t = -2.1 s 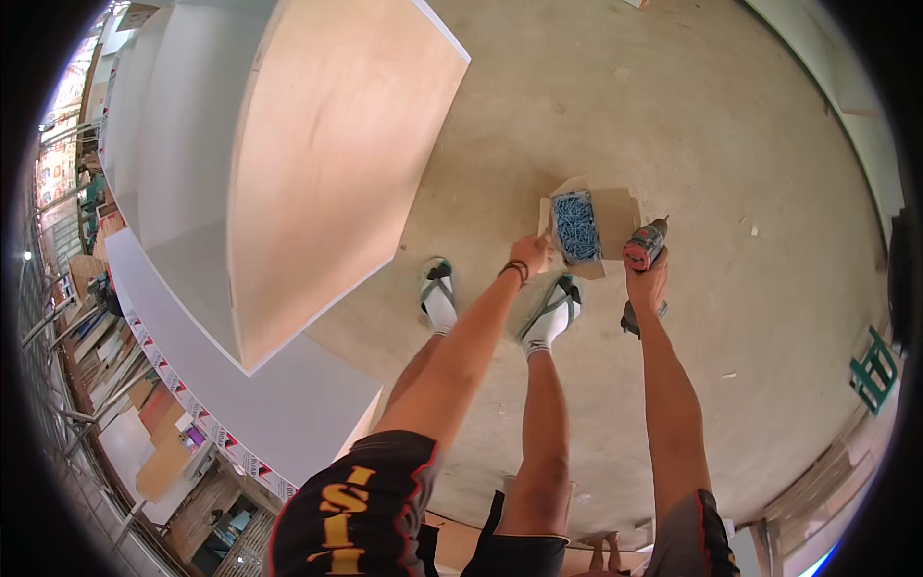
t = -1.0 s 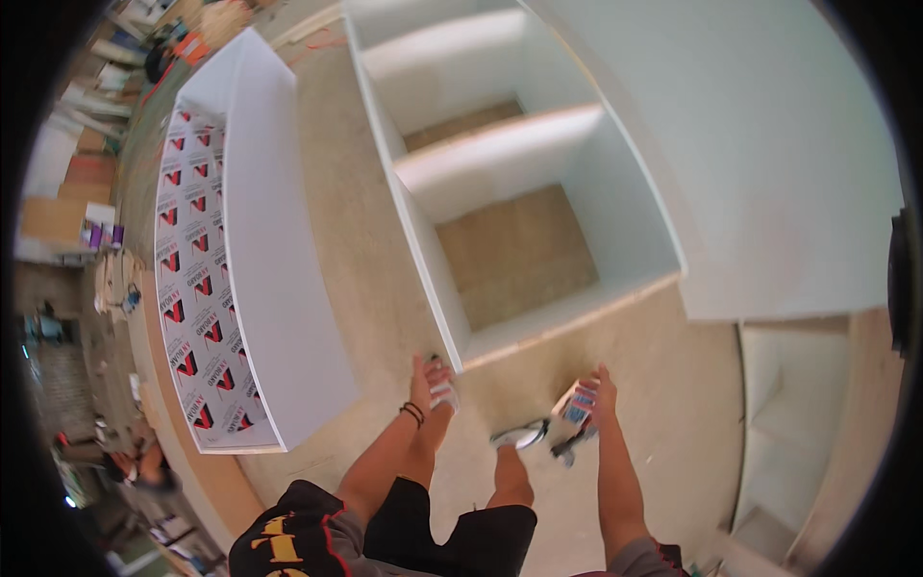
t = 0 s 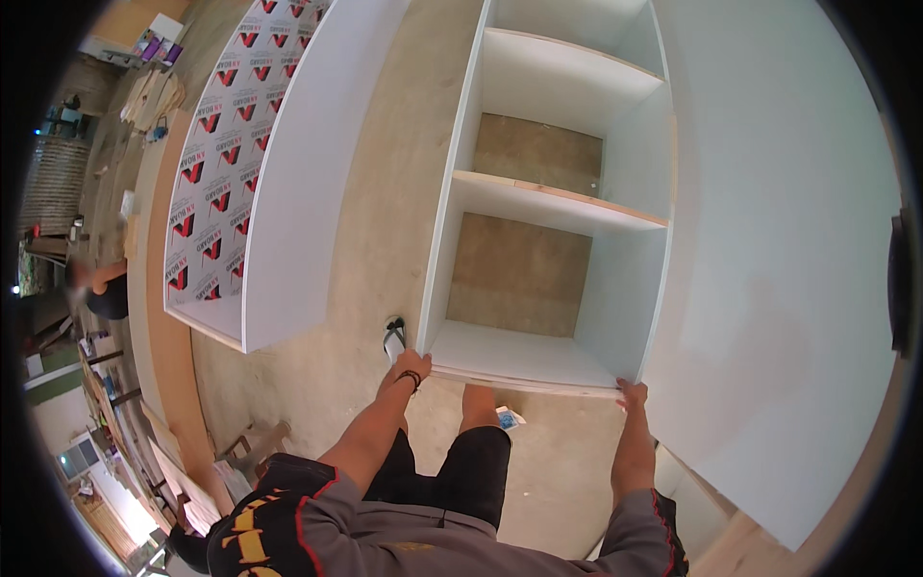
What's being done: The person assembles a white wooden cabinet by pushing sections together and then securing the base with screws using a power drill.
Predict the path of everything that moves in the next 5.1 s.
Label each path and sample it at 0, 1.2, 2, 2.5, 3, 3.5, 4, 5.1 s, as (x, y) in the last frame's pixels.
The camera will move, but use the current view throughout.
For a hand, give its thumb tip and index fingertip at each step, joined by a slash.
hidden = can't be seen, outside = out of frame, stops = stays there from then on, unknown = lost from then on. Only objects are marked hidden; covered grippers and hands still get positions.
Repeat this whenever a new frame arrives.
white cabinet with shelves: (560, 188) (544, 132) (466, 131) (457, 136) (465, 134) (467, 124) stops
left hand: (430, 356)/(415, 361) (390, 344)/(383, 350) (304, 307)/(302, 313) (305, 303)/(301, 310) (310, 304)/(295, 292) (382, 378)/(354, 365) (563, 363)/(550, 357) (656, 32)/(646, 35)
right hand: (618, 380)/(624, 384) (618, 383)/(621, 392) (522, 386)/(523, 388) (498, 384)/(499, 392) (496, 384)/(496, 396) (614, 396)/(613, 398) (658, 459)/(654, 464) (745, 176)/(742, 181)

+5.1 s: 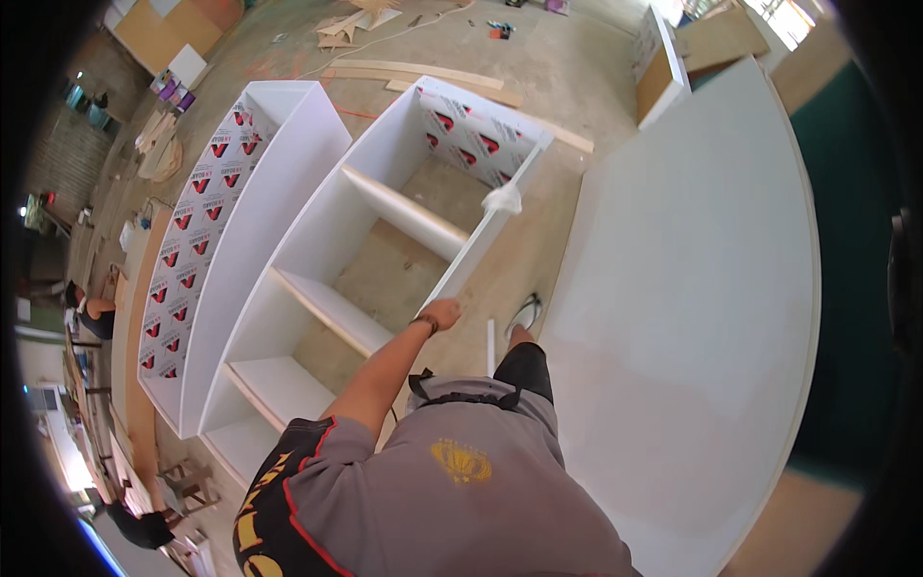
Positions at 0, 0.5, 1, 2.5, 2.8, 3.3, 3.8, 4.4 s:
white cabinet with shelves: (361, 281) (361, 281) (361, 281) (361, 281) (361, 281) (388, 216) (377, 225) (379, 208)
teal pneumatic nail gun: hidden (478, 116) (478, 116) (486, 88) (472, 64) (472, 64) (472, 64) hidden
left hand: (462, 313)/(456, 310) (502, 239)/(503, 247) (522, 119)/(511, 124) (503, 127)/(487, 127) (508, 124)/(487, 128) (544, 153)/(531, 158) (544, 161)/(532, 165) (528, 144)/(516, 150)
right hand: (540, 454)/(539, 455) (652, 190)/(650, 194) (644, 126)/(644, 130) (500, 89)/(495, 87) (489, 99)/(488, 102) (433, 101)/(438, 112) (431, 106)/(440, 116) (408, 93)/(419, 103)

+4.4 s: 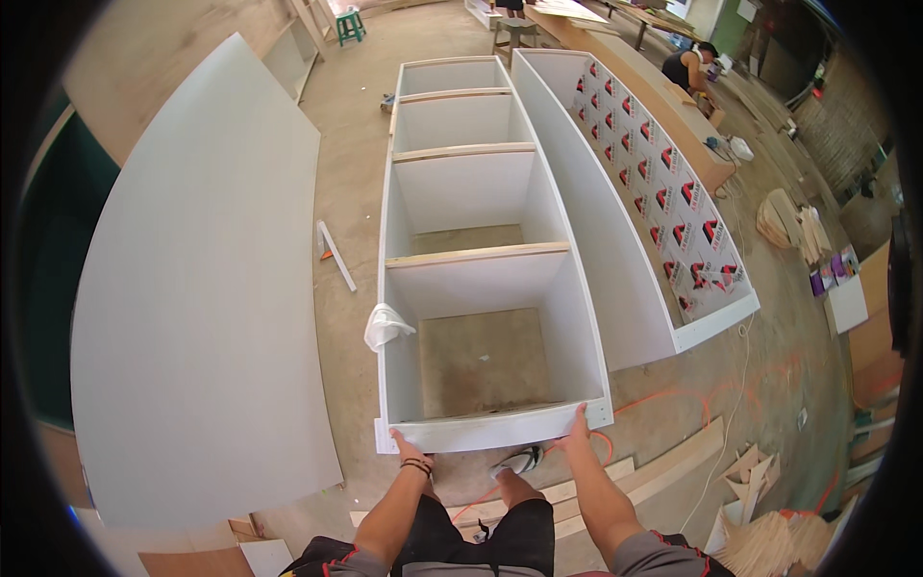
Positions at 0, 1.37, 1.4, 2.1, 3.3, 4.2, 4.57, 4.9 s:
white cabinet with shelves: (476, 238) (481, 144) stops
small wooden panel with strip: hidden (365, 122) (365, 122) (365, 122) (397, 114) (398, 10) outside (322, 31)
left hand: (390, 428)/(409, 427) (355, 462)/(356, 463) (334, 456)/(336, 457) (263, 394)/(269, 401) (252, 130)/(251, 138) (337, 45)/(338, 49) outside (321, 27)/(317, 31)
right hand: (583, 403)/(566, 413) (505, 486)/(510, 491) (492, 494)/(498, 500) (371, 374)/(380, 378) (391, 130)/(401, 131) outside outside (311, 30)/(314, 26)

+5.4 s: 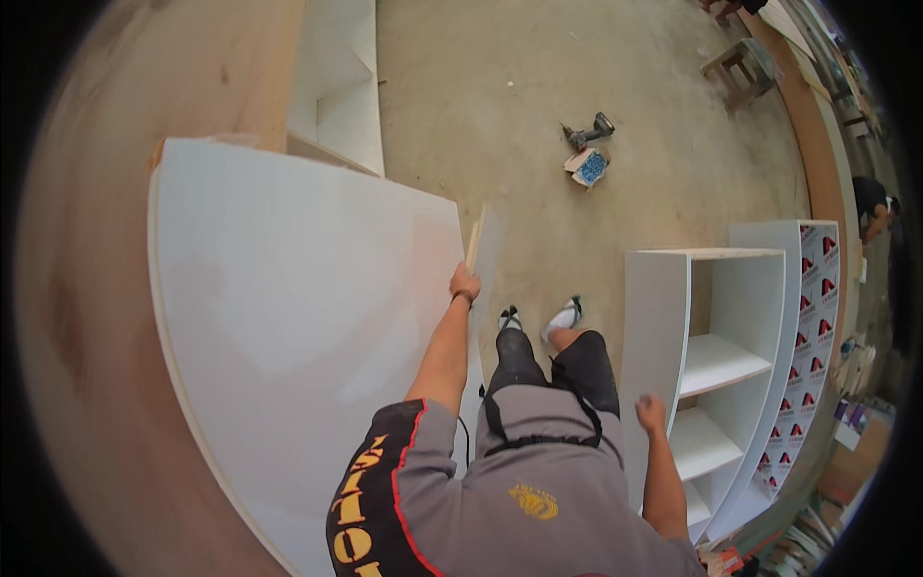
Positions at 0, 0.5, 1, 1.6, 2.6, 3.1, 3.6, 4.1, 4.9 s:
cordless power drill: (588, 133) (588, 133) (588, 133) (601, 138) (602, 270) (611, 274) (609, 277) (617, 277) (626, 277)
cardboard box of blue screws: (588, 167) (588, 167) (588, 167) (591, 177) (616, 177) stops
small wooden panel with strip: (483, 260) (439, 283) (422, 271) (422, 271) hidden hidden hidden hidden hidden
blue screw: hidden hidden hidden hidden hidden (663, 216) (657, 262) (670, 266) (678, 268)
left hand: (477, 275)/(466, 262) (424, 291)/(411, 286) (553, 177)/(547, 176) (569, 178)/(565, 165) (579, 173)/(580, 170) (664, 215)/(667, 217) (660, 262)/(661, 267) (670, 265)/(663, 271) (676, 265)/(673, 276)
right hand: (637, 403)/(643, 396) (637, 334)/(637, 337) (606, 155)/(604, 151) (603, 138)/(610, 131) (596, 258)/(615, 274) (611, 264)/(628, 281) (611, 263)/(626, 281) (620, 262)/(634, 282) (627, 262)/(642, 282)

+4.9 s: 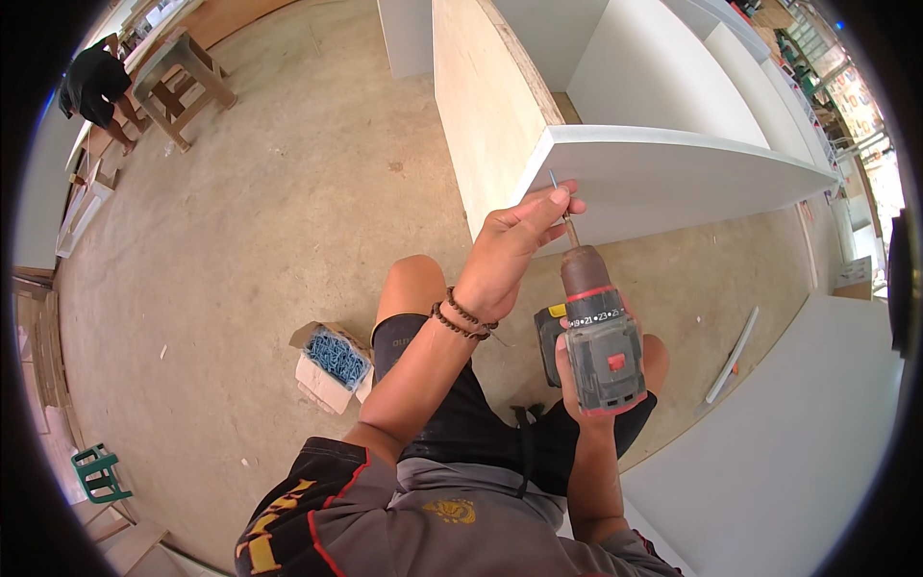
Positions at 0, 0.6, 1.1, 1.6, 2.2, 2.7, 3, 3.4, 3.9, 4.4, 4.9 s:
cordless power drill: (598, 343) (598, 343) (593, 333) (592, 339) (591, 329) (584, 313) (594, 305) (600, 340) (543, 365) (526, 360) (526, 359)
left hand: (561, 194)/(577, 195) (555, 192)/(580, 212) (498, 51)/(514, 82) (561, 67)/(530, 93) (558, 79)/(530, 95) (558, 74)/(529, 94) (571, 70)/(536, 89) (399, 94)/(415, 108) (333, 341)/(324, 339) (364, 323)/(364, 312) (505, 273)/(516, 279)
right hand: (560, 347)/(609, 298) (560, 342)/(610, 292) (558, 337)/(601, 281) (549, 337)/(596, 289) (538, 330)/(590, 281) (547, 310)/(592, 261) (560, 315)/(594, 256) (591, 323)/(605, 293) (520, 370)/(541, 351) (503, 368)/(528, 339) (502, 362)/(530, 337)

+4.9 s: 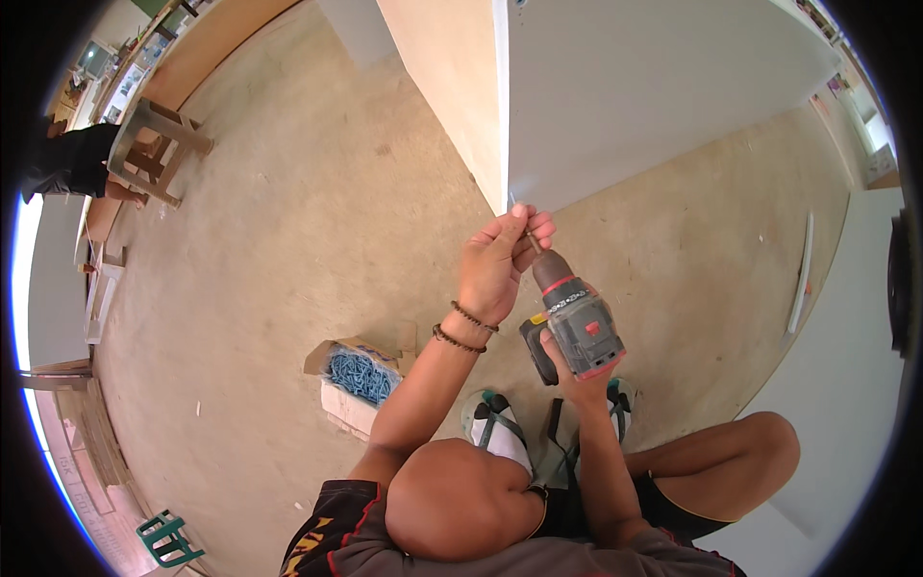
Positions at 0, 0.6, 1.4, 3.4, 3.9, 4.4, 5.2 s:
cordless power drill: (577, 323) (584, 312) (582, 313) (571, 293) (590, 315) (586, 321) (546, 339)
blue screw: (513, 201) (518, 186) (522, 186) (519, 196) (524, 176) stops
left hand: (516, 210)/(535, 216) (527, 200)/(549, 213) (529, 199)/(548, 200) unknown
right hand: (546, 336)/(576, 291) (554, 317)/(581, 281) (549, 324)/(572, 287) (545, 296)/(560, 276) (560, 316)/(579, 292) (555, 328)/(577, 303) (533, 343)/(534, 331)

